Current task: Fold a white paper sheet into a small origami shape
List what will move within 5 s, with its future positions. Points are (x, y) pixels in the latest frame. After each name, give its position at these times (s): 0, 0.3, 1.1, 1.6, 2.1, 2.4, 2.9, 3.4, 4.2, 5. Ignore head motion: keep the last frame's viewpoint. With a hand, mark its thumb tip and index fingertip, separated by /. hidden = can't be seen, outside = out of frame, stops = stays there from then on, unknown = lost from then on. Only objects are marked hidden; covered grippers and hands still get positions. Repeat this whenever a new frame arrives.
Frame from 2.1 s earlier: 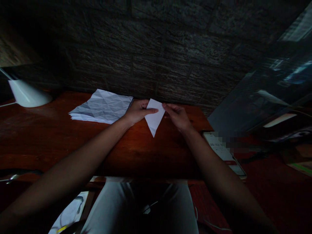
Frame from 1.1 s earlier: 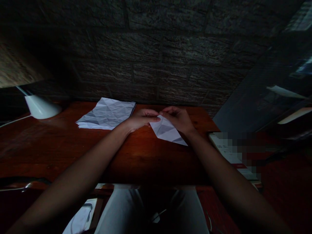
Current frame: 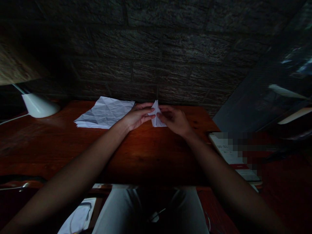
folded white paper: (156, 115) (157, 115) (161, 118) (160, 123) (158, 125) (159, 125) (160, 124) (164, 117) stops
left hand: (155, 110)/(155, 104) (155, 113)/(156, 105) (161, 112)/(159, 112) (161, 110)/(159, 111) (159, 111)/(157, 113) (160, 107)/(158, 113) (160, 108)/(159, 112) (160, 107)/(157, 110) (164, 113)/(160, 117) (164, 113)/(163, 119)
right hand: (157, 114)/(155, 108) (158, 114)/(158, 107) (155, 123)/(157, 113) (154, 127)/(154, 117) (154, 129)/(153, 119) (154, 129)/(154, 119) (154, 130)/(153, 120) (156, 123)/(155, 115) (161, 108)/(162, 107) (167, 101)/(161, 105)

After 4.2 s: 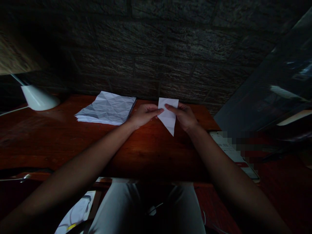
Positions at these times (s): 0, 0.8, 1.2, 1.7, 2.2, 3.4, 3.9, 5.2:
folded white paper: (168, 114) (167, 115) (168, 116) (168, 116) (168, 113) (159, 119) stops
left hand: (166, 109)/(162, 114) (167, 109)/(165, 115) (168, 109)/(166, 113) (167, 112)/(168, 114) (166, 112)/(167, 111) (159, 104)/(159, 103) (161, 106)/(158, 107) (158, 99)/(154, 107)
right hand: (164, 105)/(164, 104) (170, 97)/(163, 102) (169, 98)/(165, 104) (168, 96)/(164, 104) (174, 95)/(172, 102) (163, 105)/(163, 106) (163, 105)/(164, 105) (164, 103)/(161, 106)

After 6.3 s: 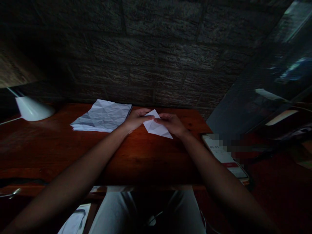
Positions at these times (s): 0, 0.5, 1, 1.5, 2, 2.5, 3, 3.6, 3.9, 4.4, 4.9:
folded white paper: (156, 125) (156, 125) (151, 117) (151, 118) (151, 116) (156, 114) (156, 115) (150, 123) (147, 127) (151, 120) (157, 112)
left hand: (156, 118)/(154, 112) (158, 115)/(154, 117) (152, 112)/(149, 113) (154, 114)/(151, 112) (151, 112)/(148, 110) (155, 116)/(152, 113) (157, 116)/(155, 115) (154, 114)/(152, 115) (146, 109)/(149, 112) (148, 106)/(151, 113) (156, 118)/(156, 119)
right hand: (154, 120)/(154, 119) (150, 128)/(150, 123) (152, 125)/(152, 119) (154, 122)/(154, 120) (157, 117)/(159, 113) (162, 108)/(170, 107) (156, 113)/(162, 110) (150, 120)/(153, 125) (148, 124)/(151, 128) (151, 118)/(153, 123) (158, 109)/(158, 116)

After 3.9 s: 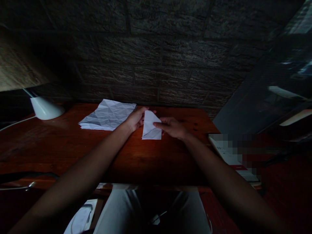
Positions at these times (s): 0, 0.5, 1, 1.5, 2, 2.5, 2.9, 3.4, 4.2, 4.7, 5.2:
folded white paper: (152, 127) (155, 119) (162, 111) (163, 110) (164, 110) (163, 111) (163, 110) (162, 112) (162, 113) (161, 115) (161, 115)
left hand: (151, 108)/(153, 111) (153, 105)/(155, 113) (161, 117)/(160, 118) (161, 113)/(158, 121) (161, 109)/(159, 117) (160, 114)/(160, 114) (160, 115)/(160, 112) (160, 117)/(159, 113) (160, 117)/(160, 113) (160, 117)/(159, 114) (159, 114)/(159, 115)
right hand: (152, 124)/(155, 127) (155, 118)/(157, 122) (163, 108)/(163, 115) (166, 105)/(165, 111) (166, 105)/(166, 111) (163, 108)/(163, 114) (164, 109)/(165, 107) (164, 108)/(170, 109) (164, 109)/(171, 106) (164, 109)/(167, 111) (160, 114)/(160, 113)

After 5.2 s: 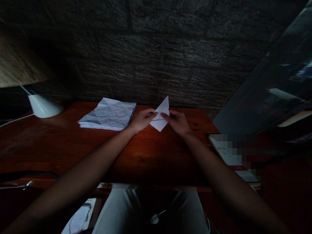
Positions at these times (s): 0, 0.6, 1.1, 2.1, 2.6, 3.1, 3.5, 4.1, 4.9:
right hand: (160, 114)/(160, 113) (160, 114)/(161, 114) (160, 115)/(160, 114) (160, 115)/(160, 114) (161, 114)/(161, 114) (160, 113)/(162, 112) (159, 113)/(159, 114) (163, 111)/(163, 112) (165, 105)/(162, 114)

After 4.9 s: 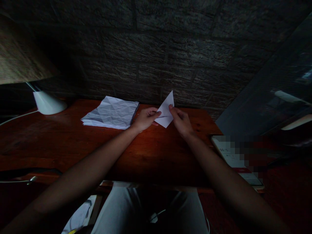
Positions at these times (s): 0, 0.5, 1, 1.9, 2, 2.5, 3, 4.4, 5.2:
folded white paper: (165, 111) (165, 111) (164, 113) (164, 113) (164, 113) (166, 117) stops
left hand: (163, 112)/(163, 113) (159, 111)/(162, 112) (160, 105)/(161, 112) (160, 107)/(161, 111) (161, 107)/(161, 112) (164, 110)/(163, 116) (162, 115)/(163, 116) (165, 114)/(163, 108) (165, 118)/(164, 107)
right hand: (169, 105)/(165, 113) (164, 111)/(161, 112) (162, 114)/(160, 112) (162, 114)/(159, 112) (162, 114)/(159, 113) (171, 112)/(174, 108) (176, 101)/(167, 108) (171, 107)/(170, 108) (171, 106)/(171, 109)

